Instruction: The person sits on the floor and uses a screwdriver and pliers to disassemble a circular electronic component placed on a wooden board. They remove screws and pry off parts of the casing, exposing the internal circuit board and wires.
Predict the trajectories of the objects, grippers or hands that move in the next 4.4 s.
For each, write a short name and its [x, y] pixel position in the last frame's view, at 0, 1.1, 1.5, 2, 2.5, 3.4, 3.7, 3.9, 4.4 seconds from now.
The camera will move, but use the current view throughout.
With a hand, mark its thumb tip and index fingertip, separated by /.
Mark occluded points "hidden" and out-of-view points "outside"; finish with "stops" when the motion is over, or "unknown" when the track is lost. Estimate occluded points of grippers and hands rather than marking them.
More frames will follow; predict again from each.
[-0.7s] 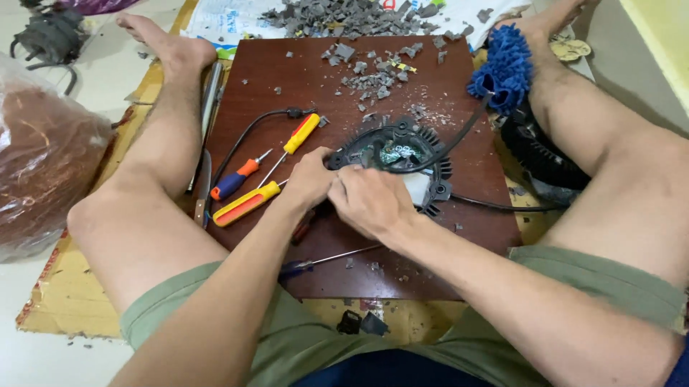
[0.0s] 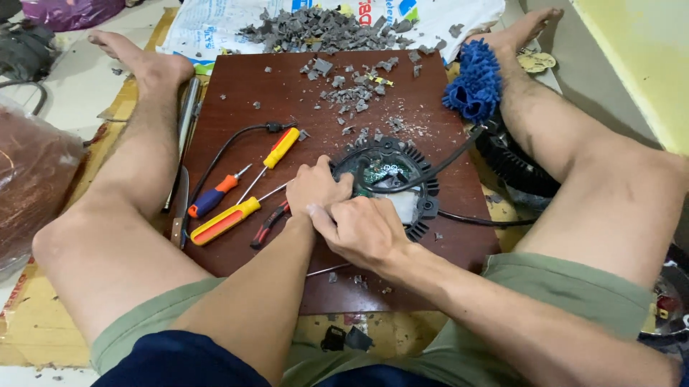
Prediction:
round black finned housing with circuit board: [384, 190] [381, 194] [379, 190] [379, 190] [379, 190] [379, 190] [379, 190] [379, 190] [370, 131]
silver metal heat sink plate: [399, 206] [491, 168] [467, 168] [434, 177] [411, 201] [395, 220] [432, 244] [424, 261] [401, 189]
left hand: [346, 179]/[329, 169] [350, 167]/[335, 153] [363, 164]/[352, 151] [402, 207]/[401, 187] [369, 192]/[385, 180] [370, 203]/[357, 179] [352, 231]/[346, 217] [322, 257]/[312, 244] [310, 270]/[300, 255]
right hand: [313, 211]/[342, 234] [528, 111]/[503, 142] [518, 116]/[506, 141] [483, 111]/[467, 132] [410, 190]/[394, 191] [399, 192]/[395, 194] [436, 194]/[395, 233] [411, 209]/[396, 242] [386, 151]/[385, 173]

